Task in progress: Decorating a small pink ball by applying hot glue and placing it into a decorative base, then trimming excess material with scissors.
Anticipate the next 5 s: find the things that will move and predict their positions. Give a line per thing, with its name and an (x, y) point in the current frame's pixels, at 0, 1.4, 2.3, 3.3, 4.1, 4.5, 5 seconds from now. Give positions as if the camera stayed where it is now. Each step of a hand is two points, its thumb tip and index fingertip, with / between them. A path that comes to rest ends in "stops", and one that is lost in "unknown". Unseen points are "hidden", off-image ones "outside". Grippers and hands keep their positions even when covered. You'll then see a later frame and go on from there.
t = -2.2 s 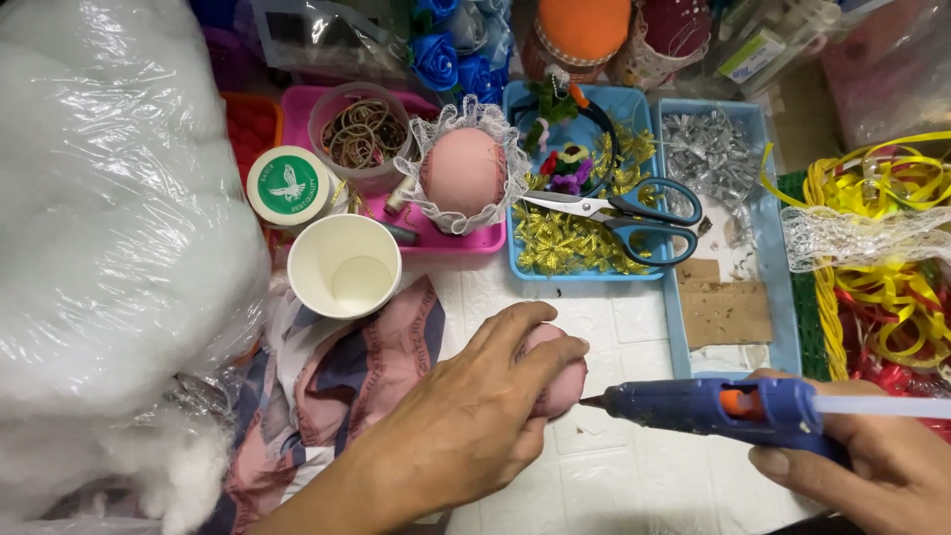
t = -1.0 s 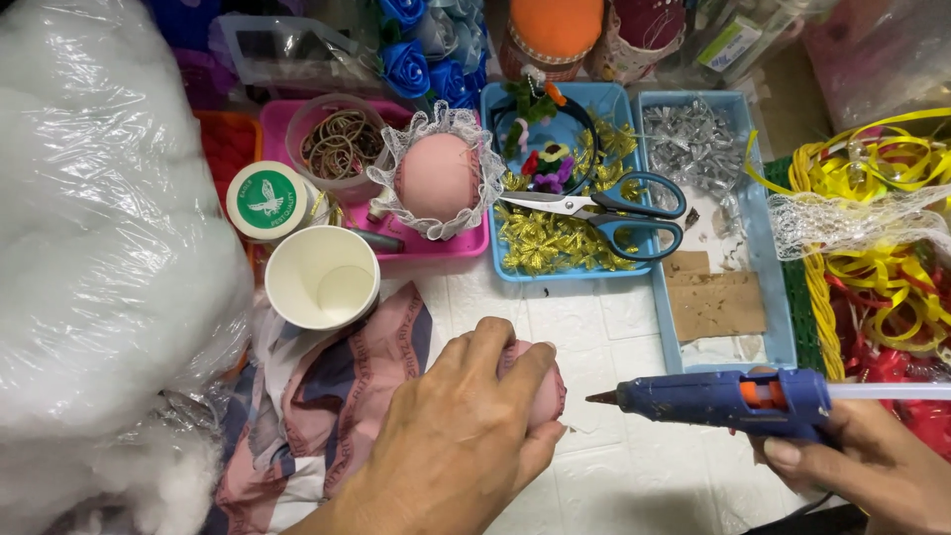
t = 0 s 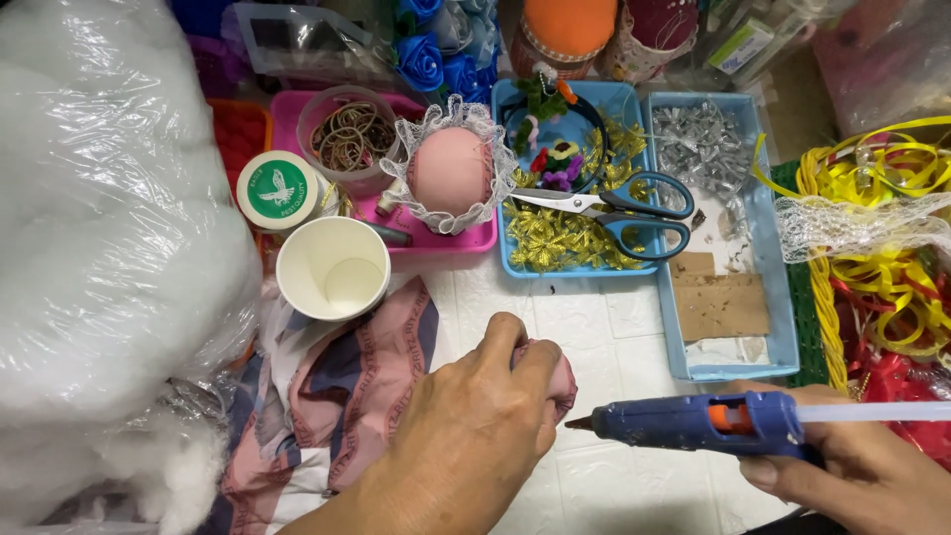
pink and navy fabric ball: (544, 380) (545, 385) (558, 376) (565, 378) (561, 380) stops
blue hot glue gun: (704, 424) (681, 425) (790, 384) (744, 387) (735, 467) (678, 455) (661, 445)
left hand: (543, 398)/(542, 386) (567, 379)/(548, 393) (558, 390)/(586, 353) (549, 404)/(591, 355) (540, 411)/(558, 365) (581, 399)/(552, 384) (587, 402)/(553, 385)
right hand: (754, 467)/(726, 408) (717, 469)/(738, 454) (830, 427)/(816, 432) (783, 421)/(744, 431) (763, 519)/(754, 507) (714, 493)/(710, 479) (693, 481)/(697, 479)

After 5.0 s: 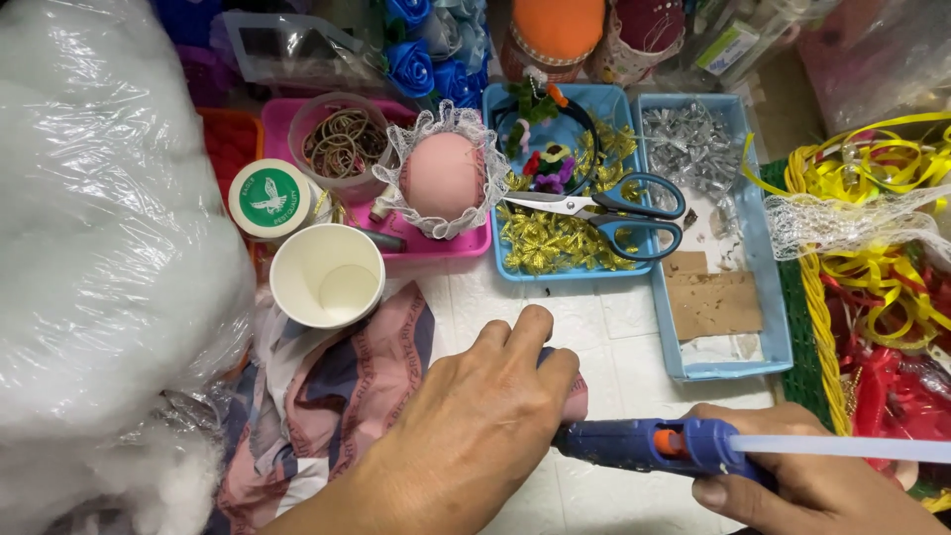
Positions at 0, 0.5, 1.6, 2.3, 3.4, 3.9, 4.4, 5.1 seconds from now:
blue hot glue gun: (657, 446) (662, 440) (742, 407) (732, 403) (681, 445) (682, 454) (673, 450) (670, 434)
left hand: (582, 405)/(547, 389) (585, 407)/(553, 395) (513, 404)/(567, 383) (554, 429)/(550, 363) (546, 419)/(543, 383) (545, 418)/(533, 380) (544, 423)/(537, 369) (551, 416)/(539, 375)
right hand: (689, 481)/(693, 479) (697, 481)/(701, 457) (795, 444)/(782, 472) (785, 440)/(765, 465) (726, 477)/(714, 468) (721, 487)/(705, 472) (705, 489)/(697, 476) (714, 465)/(704, 459)

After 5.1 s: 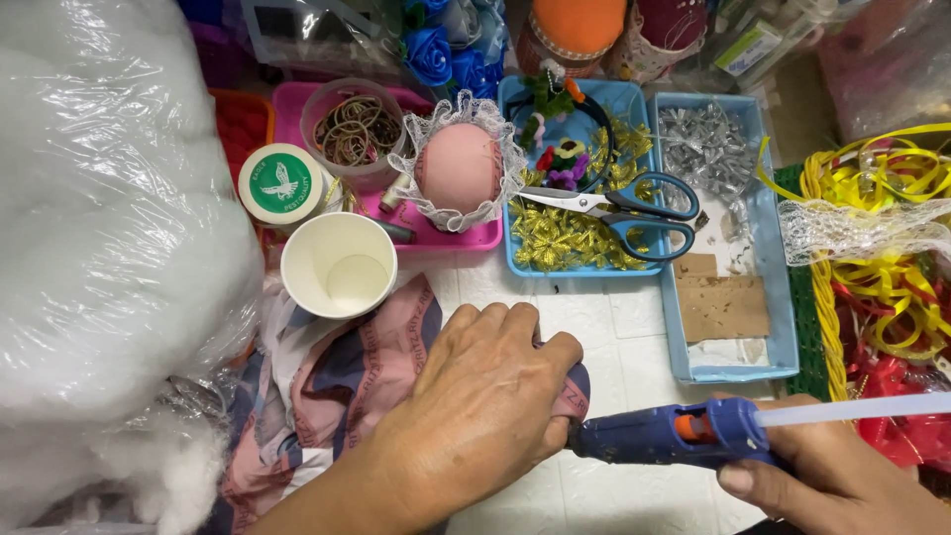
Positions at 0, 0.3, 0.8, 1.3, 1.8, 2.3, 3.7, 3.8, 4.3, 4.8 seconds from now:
blue hot glue gun: (676, 434) (669, 432) (678, 431) (706, 425) (757, 411) (750, 400) (711, 450) (706, 449) (695, 454) (668, 454)
left hand: (561, 413)/(549, 371) (565, 416)/(552, 376) (557, 418)/(550, 376) (558, 419)/(555, 369) (587, 467)/(570, 337) (570, 417)/(534, 343) (575, 430)/(560, 356) (565, 431)/(566, 342) (545, 413)/(570, 346) (540, 404)/(571, 361)
right hand: (720, 466)/(709, 461) (711, 463)/(681, 434) (714, 465)/(724, 465) (755, 463)/(759, 463) (812, 448)/(777, 444) (800, 432)/(793, 472) (770, 490)/(744, 427) (761, 495)/(741, 428) (719, 495)/(720, 479) (689, 486)/(712, 491)

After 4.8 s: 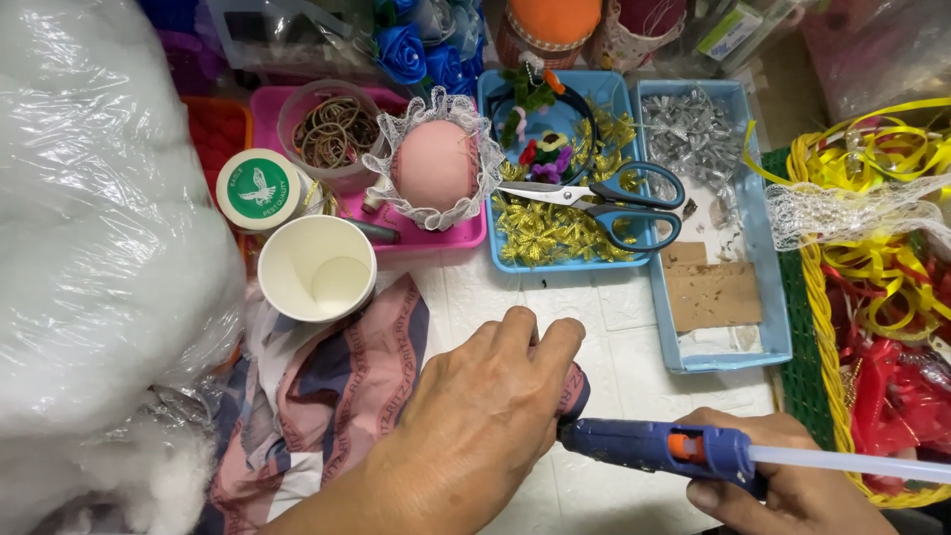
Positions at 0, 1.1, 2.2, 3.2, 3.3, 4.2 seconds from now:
pink and navy fabric ball: (560, 388) (562, 391) (537, 373) stops
blue hot glue gun: (660, 447) (671, 444) (790, 382) (785, 356) stops
left hand: (525, 403)/(554, 358) (524, 404)/(561, 357) (474, 313)/(553, 223) (511, 289)/(490, 195) (513, 293)/(493, 202) (525, 301)/(524, 207)
right hand: (681, 479)/(704, 483) (695, 482)/(742, 481) (818, 421)/(783, 423) (802, 388)/(766, 393) (801, 386)/(765, 393) (802, 382)/(762, 385)

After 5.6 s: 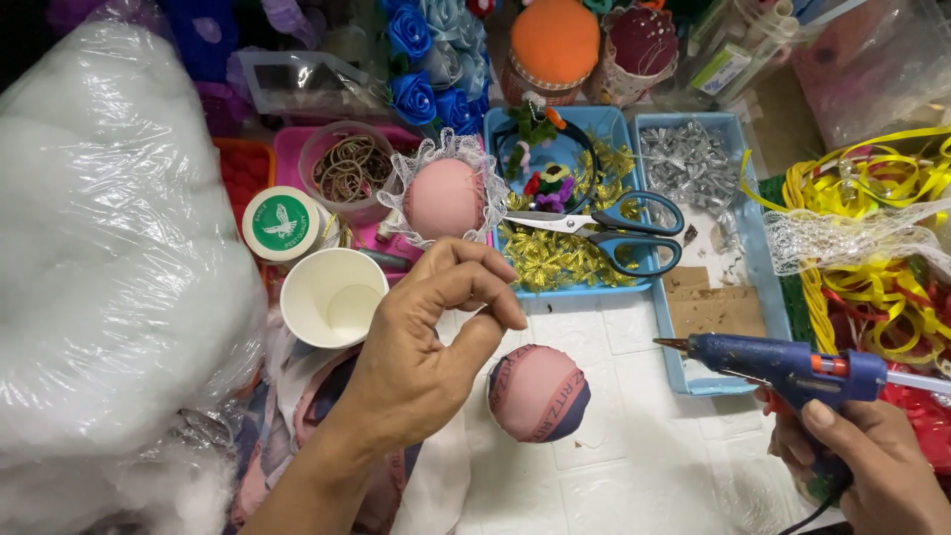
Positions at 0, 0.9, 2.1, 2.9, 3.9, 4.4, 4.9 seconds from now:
pink and navy fabric ball: (538, 394) (538, 394) (538, 394) (534, 397) (548, 402) (559, 406) (569, 411)
blue hot glue gun: (788, 367) (784, 367) (781, 366) (780, 369) (752, 425) (687, 472) (667, 460)
left hand: (494, 316)/(517, 327) (521, 324)/(541, 309) (531, 333)/(529, 274) (582, 473)/(541, 342) (539, 437)/(552, 364) (568, 396)/(558, 384) (577, 399)/(567, 377)
right hand: (805, 399)/(775, 413) (798, 397)/(772, 411) (799, 396)/(767, 404) (799, 403)/(773, 423) (779, 459)/(749, 442) (713, 516)/(719, 503) (696, 498)/(696, 486)

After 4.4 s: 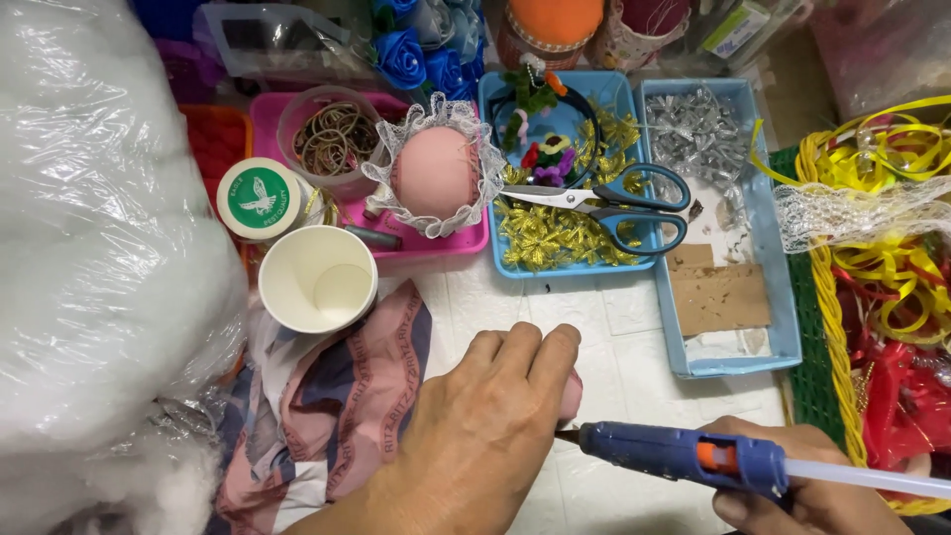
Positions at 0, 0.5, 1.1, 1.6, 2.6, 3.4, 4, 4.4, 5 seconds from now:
pink and navy fabric ball: (556, 392) (566, 398) (565, 397) (560, 393) (528, 365) (533, 364) (536, 365) stops
blue hot glue gun: (685, 453) (664, 441) (673, 438) (691, 432) (773, 387) (766, 377) (822, 366) (801, 358) (717, 323)
left hand: (565, 381)/(555, 369) (575, 384)/(565, 361) (576, 389)/(569, 354) (568, 377)/(563, 350) (545, 393)/(525, 326) (544, 393)/(527, 344) (544, 407)/(535, 347) (558, 423)/(561, 331) (517, 462)/(548, 455)
right hand: (710, 497)/(716, 484) (694, 480)/(694, 467) (695, 474)/(705, 466) (719, 471)/(752, 475) (794, 423)/(760, 426) (787, 412)/(746, 412) (835, 404)/(799, 406) (808, 419)/(823, 370) (757, 377)/(769, 328)

